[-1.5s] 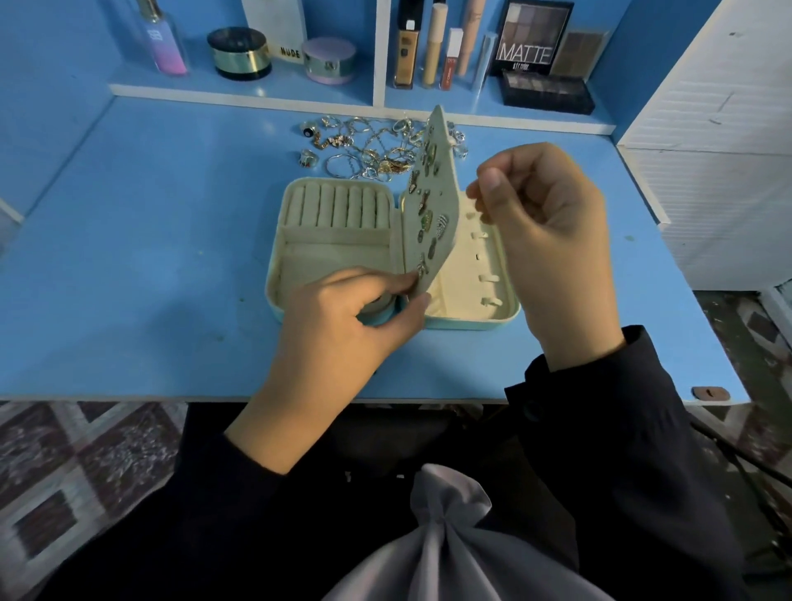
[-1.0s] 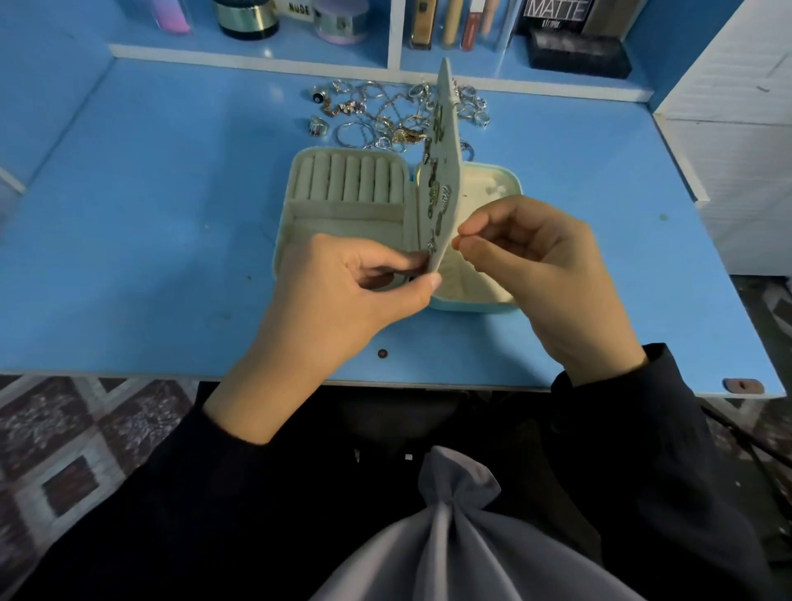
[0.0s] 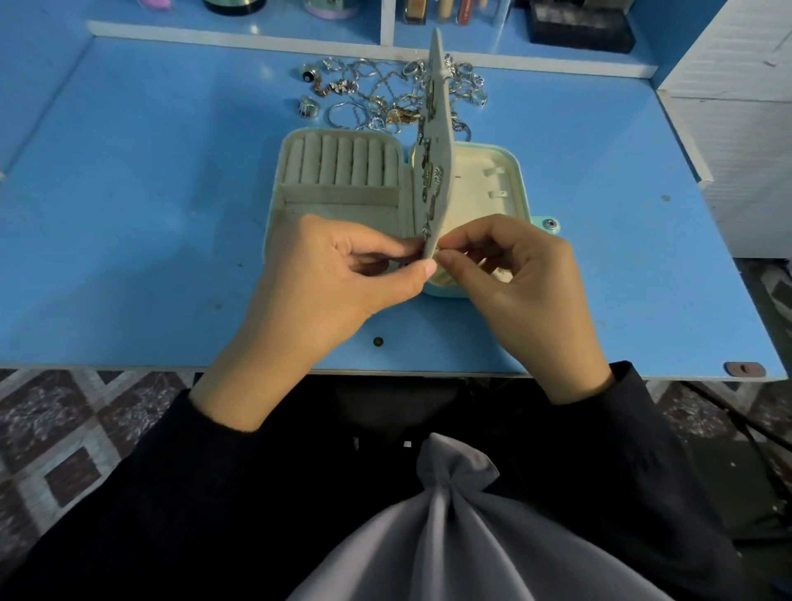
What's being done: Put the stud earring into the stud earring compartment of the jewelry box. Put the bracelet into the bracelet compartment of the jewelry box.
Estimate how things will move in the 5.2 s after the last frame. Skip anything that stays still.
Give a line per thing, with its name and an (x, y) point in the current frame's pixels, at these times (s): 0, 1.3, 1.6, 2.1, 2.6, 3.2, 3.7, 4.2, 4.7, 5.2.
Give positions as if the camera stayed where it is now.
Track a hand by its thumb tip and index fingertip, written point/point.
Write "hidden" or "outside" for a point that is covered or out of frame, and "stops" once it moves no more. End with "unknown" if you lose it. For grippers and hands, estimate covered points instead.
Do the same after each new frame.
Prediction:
mint green jewelry box: (401, 211) (401, 211) (402, 212) (402, 212) (405, 214) (412, 212) (411, 219) (411, 221) (403, 227) (391, 252)
small stud earring: hidden hidden hidden hidden hidden (437, 250) (459, 229) (479, 209) stops
left hand: (431, 265)/(425, 239) (430, 265)/(426, 241) (430, 266)/(425, 240) (430, 268)/(427, 243) (435, 267)/(428, 238) (452, 270)/(457, 203) (455, 263)/(467, 200) (446, 235)/(460, 173) (427, 184)/(433, 129) (374, 216)/(352, 156)
right hand: (441, 252)/(440, 251) (440, 253)/(440, 253) (440, 252)/(436, 254) (440, 252)/(437, 255) (462, 228)/(466, 178) (517, 219)/(528, 161) (524, 265)/(537, 215) (509, 268)/(526, 233) (468, 265)/(516, 212) (495, 225)/(502, 178)

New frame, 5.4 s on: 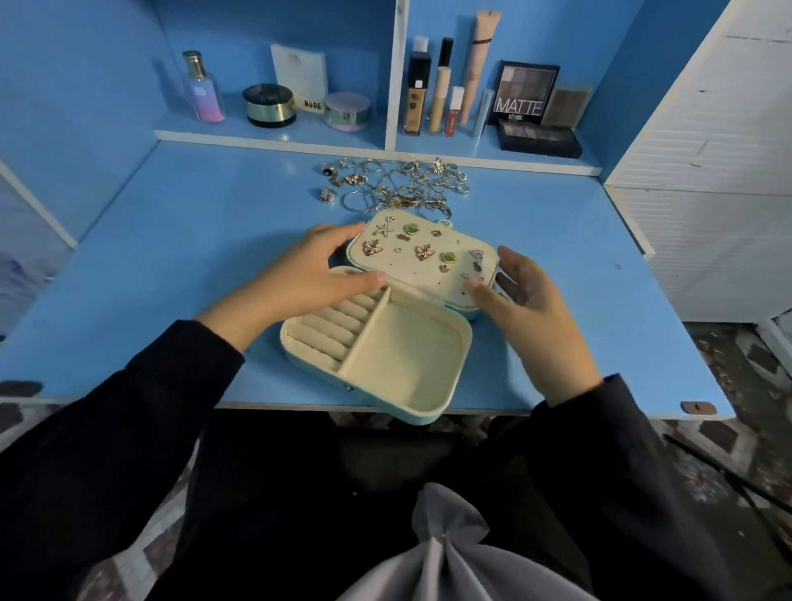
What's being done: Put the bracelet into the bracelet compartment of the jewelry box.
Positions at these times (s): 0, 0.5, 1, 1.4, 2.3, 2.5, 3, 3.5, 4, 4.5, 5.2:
mint green jewelry box: (396, 307) (404, 310) (416, 308) stops
large silver hoop bracelet: (358, 202) (358, 202) (358, 202) (358, 202) (362, 204) (363, 201) (363, 191) (358, 169) (436, 290) (428, 322) (429, 327)
large silver hoop bracelet: hidden hidden hidden hidden (454, 214) (457, 211) (455, 192) (472, 169) (478, 200) (482, 238) (464, 326)
left hand: (394, 285)/(373, 227) (393, 278)/(360, 221) (384, 235)/(356, 202) (349, 187)/(352, 184) (357, 187)/(362, 190) (356, 182)/(360, 183) (358, 169)/(364, 169) (353, 154)/(355, 155) (440, 266)/(447, 265) (441, 298)/(450, 298) (415, 283)/(424, 275)
right hand: (466, 282)/(490, 248) (444, 298)/(468, 246) (476, 255)/(476, 233) (467, 206)/(467, 207) (466, 203)/(463, 207) (468, 196)/(466, 199) (473, 179)/(466, 181) (492, 168)/(488, 166) (498, 201)/(493, 197) (504, 231)/(499, 228) (468, 294)/(453, 309)

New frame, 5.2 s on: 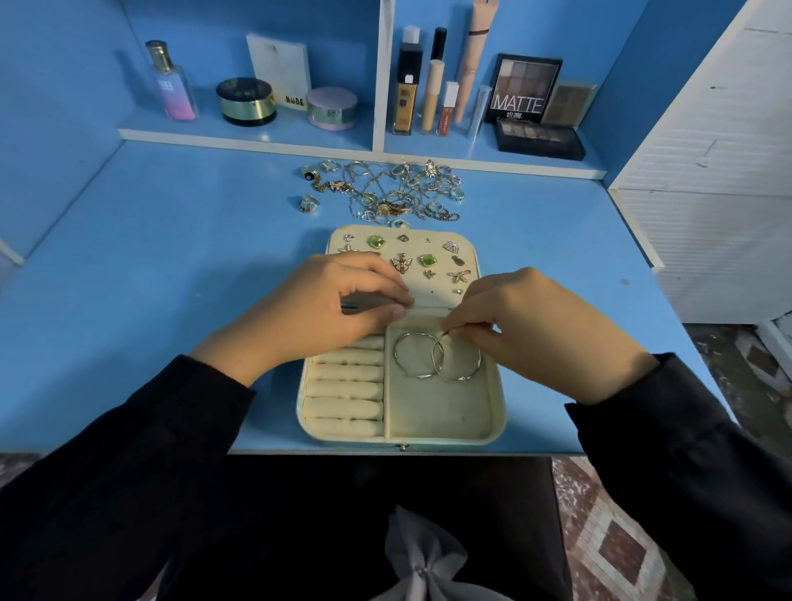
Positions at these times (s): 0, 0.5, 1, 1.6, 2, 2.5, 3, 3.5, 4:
textured pale gold hoop bracelet: hidden hidden hidden hidden hidden (406, 194) (397, 178) (386, 168) (398, 162)
textured pale gold hoop bracelet: hidden hidden hidden hidden hidden (441, 180) (453, 173) stops
left hand: (402, 308)/(412, 297) (391, 280)/(406, 269) (350, 198)/(361, 182) (379, 182)/(389, 182) (408, 199)/(411, 200) (409, 205)/(410, 201) (400, 173)/(404, 176) (385, 153)/(393, 153) (396, 161)/(397, 154)
right hand: (461, 321)/(444, 336) (468, 294)/(456, 287) (459, 221)/(451, 193) (456, 184)/(447, 178) (455, 187)/(445, 185) (457, 181)/(451, 180) (469, 166)/(463, 162) (473, 160)/(460, 147) (476, 161)/(465, 147)

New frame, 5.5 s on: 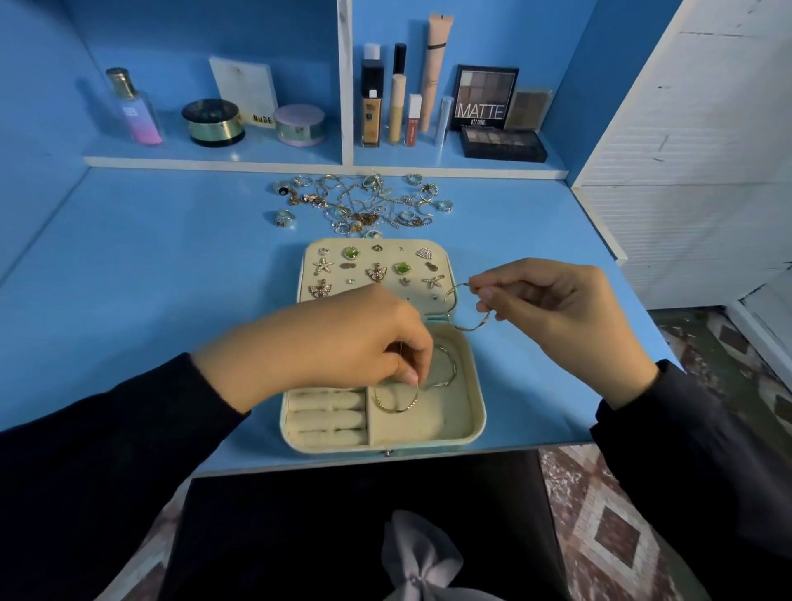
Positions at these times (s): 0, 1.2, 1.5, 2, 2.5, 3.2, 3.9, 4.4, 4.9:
textured pale gold hoop bracelet: (468, 306) (446, 393) stops
small metal hoop bracelet: hidden hidden hidden (330, 181) (330, 181) (330, 181) (336, 183) (341, 186) (330, 150)
small metal hoop bracelet: hidden hidden hidden hidden hidden hidden (424, 202) (431, 186) (441, 176)
left hand: (419, 375)/(427, 381) (380, 324)/(396, 311) (367, 284)/(380, 268) (324, 210)/(332, 200) (330, 212)/(340, 199) (333, 211)/(342, 202) (334, 184)/(339, 183) (327, 182)/(334, 191) (316, 144)/(322, 147)
right hand: (487, 292)/(475, 284) (437, 369)/(412, 372) (450, 283)/(435, 272) (441, 226)/(432, 208) (436, 202)/(428, 198) (437, 202)/(424, 202) (436, 201)/(427, 201) (436, 175)/(432, 168) (450, 167)/(450, 164)

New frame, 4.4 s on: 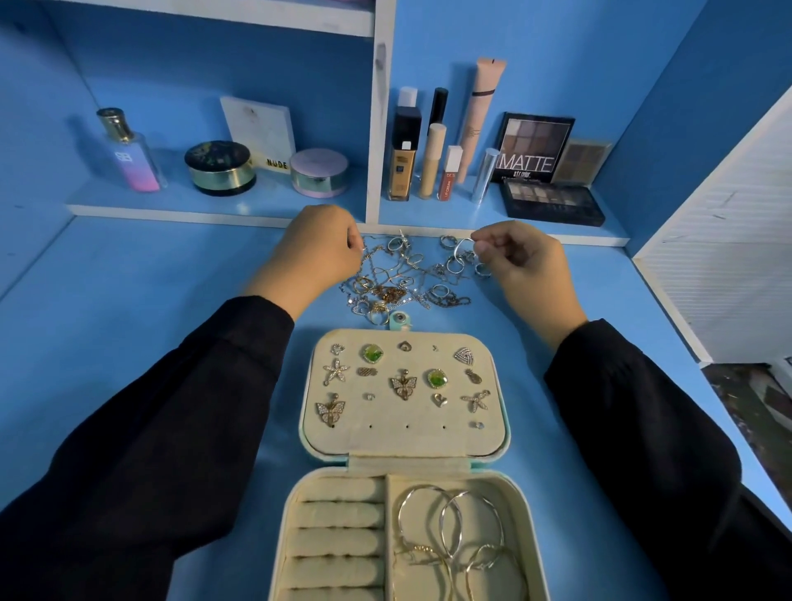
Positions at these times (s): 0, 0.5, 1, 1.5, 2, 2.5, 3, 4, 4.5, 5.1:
mint green jewelry box: (407, 473) (407, 473) (407, 473) (407, 473) (407, 473) (407, 473) (407, 473) (409, 432) (411, 418) (412, 412)
small metal hoop bracelet: (363, 247) (352, 212) (404, 375) outside outside outside stops
small metal hoop bracelet: (468, 252) (483, 247) (495, 315) (522, 407) (535, 450) outside (488, 599) stops
left hand: (346, 243)/(353, 253) (337, 206)/(343, 209) (408, 358)/(415, 369) outside outside (376, 430)/(387, 393) (364, 416)/(382, 381) (328, 328)/(338, 295) (322, 312)/(337, 288) (324, 307)/(342, 286)
right hand: (477, 245)/(474, 238) (499, 243)/(500, 241) (513, 316)/(519, 314) (550, 403)/(557, 411) (561, 452)/(562, 454) outside (490, 519)/(474, 495) (469, 358)/(476, 318) (484, 333)/(475, 308) (488, 329)/(473, 303)

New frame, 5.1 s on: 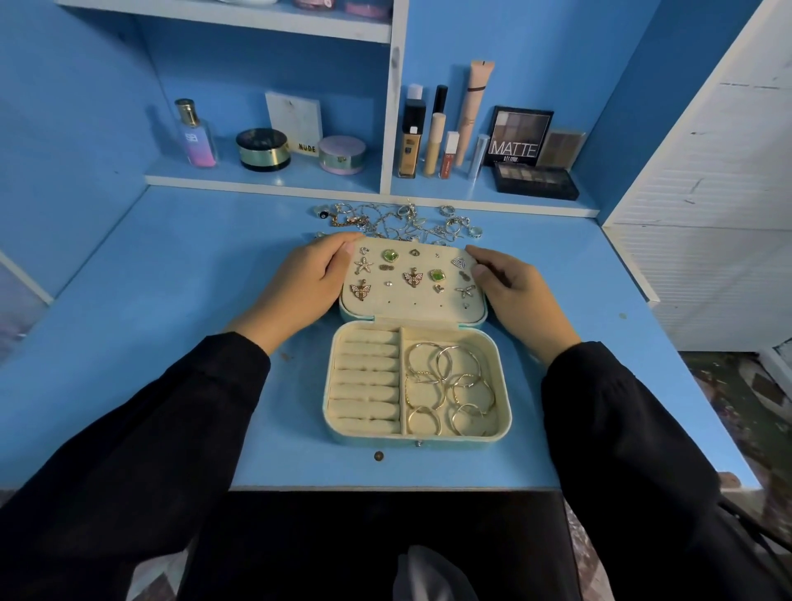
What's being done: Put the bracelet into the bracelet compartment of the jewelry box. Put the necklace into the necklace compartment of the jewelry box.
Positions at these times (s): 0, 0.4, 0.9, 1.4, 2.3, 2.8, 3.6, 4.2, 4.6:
thin silver chain necklace: hidden hidden hidden hidden (444, 249) (446, 250) (444, 211) (447, 239) (448, 285)
left hand: (350, 244)/(362, 233) (349, 235)/(358, 200) (352, 280)/(375, 266) (346, 378)/(374, 312) (339, 239)/(352, 231) (353, 237)/(358, 233) (448, 216)/(450, 206) (426, 209)/(428, 201) (433, 258)/(430, 258)
right hand: (475, 264)/(465, 248) (499, 228)/(483, 215) (520, 283)/(480, 293) (497, 390)/(478, 331) (491, 256)/(487, 252) (464, 253)/(461, 254) (452, 184)/(453, 184) (463, 228)/(462, 220) (474, 265)/(474, 264)

